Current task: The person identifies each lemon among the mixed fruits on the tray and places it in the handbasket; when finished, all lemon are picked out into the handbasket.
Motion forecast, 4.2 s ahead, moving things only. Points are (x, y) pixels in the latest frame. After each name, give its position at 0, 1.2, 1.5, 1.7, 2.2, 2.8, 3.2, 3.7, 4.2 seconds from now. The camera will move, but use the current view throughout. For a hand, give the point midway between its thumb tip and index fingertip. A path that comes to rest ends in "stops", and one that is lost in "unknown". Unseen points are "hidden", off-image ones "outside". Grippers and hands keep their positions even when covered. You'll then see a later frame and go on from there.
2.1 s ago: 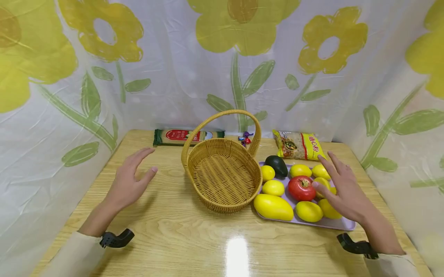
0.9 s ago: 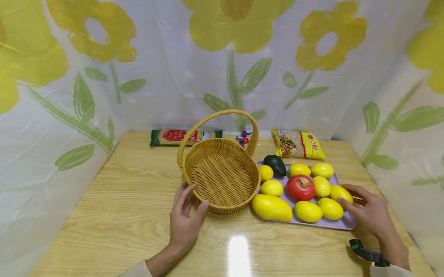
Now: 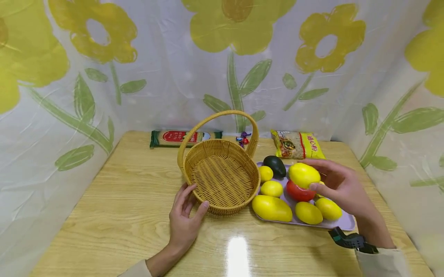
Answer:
yellow lemon: (304, 175) (206, 183) stops
yellow lemon: (321, 172) (321, 172) (321, 172) (321, 172) (325, 170) (270, 171) (239, 191) (223, 190) (223, 190)
right hand: (300, 174) (255, 174) (309, 156) (316, 161) (317, 165) (266, 169) (233, 190) (254, 174) (293, 161)

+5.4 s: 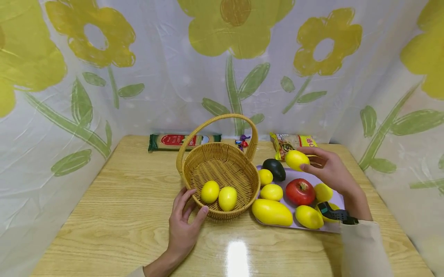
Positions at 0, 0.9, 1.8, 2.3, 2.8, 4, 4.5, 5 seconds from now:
yellow lemon: (297, 160) (238, 196) (200, 189) stops
yellow lemon: (323, 192) (323, 192) (323, 192) (323, 192) (320, 189) (277, 190) (238, 195) (217, 202)
right hand: (290, 159) (230, 194) (294, 190) (323, 189) (316, 186) (272, 185) (227, 193) (211, 199)

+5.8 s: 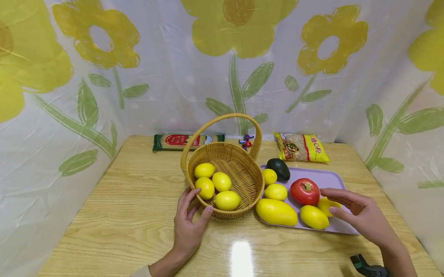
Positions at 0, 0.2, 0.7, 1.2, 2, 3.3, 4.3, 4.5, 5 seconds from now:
yellow lemon: (329, 207) (329, 207) (329, 206) (333, 202) (253, 193) (225, 194) stops
yellow lemon: (314, 218) (314, 218) (314, 218) (314, 218) (314, 218) (314, 218) (317, 217) (320, 216) (298, 198)
right hand: (318, 199) (328, 200) (322, 203) (329, 198) (248, 190) (303, 203) (310, 213) (314, 211) (295, 195)

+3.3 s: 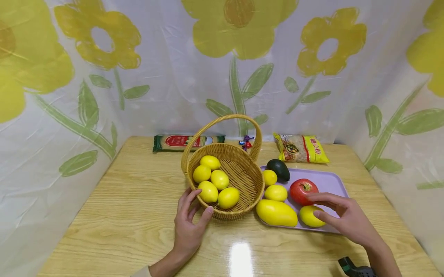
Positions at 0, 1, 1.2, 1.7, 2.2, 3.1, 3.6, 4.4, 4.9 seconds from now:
yellow lemon: (313, 216) (318, 217) (320, 216) (299, 199) (255, 192) (225, 204) stops
right hand: (303, 203) (310, 214) (314, 211) (295, 195) (249, 189) (261, 190) (280, 191) (273, 190) (273, 190)

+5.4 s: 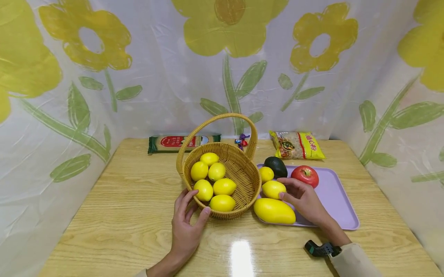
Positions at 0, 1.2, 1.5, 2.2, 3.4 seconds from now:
yellow lemon: (274, 190) (245, 173) (243, 184) stops
yellow lemon: (266, 175) (266, 175) (266, 175) (272, 183) (251, 191)
right hand: (271, 187) (244, 169) (252, 171) (266, 182) (244, 186)

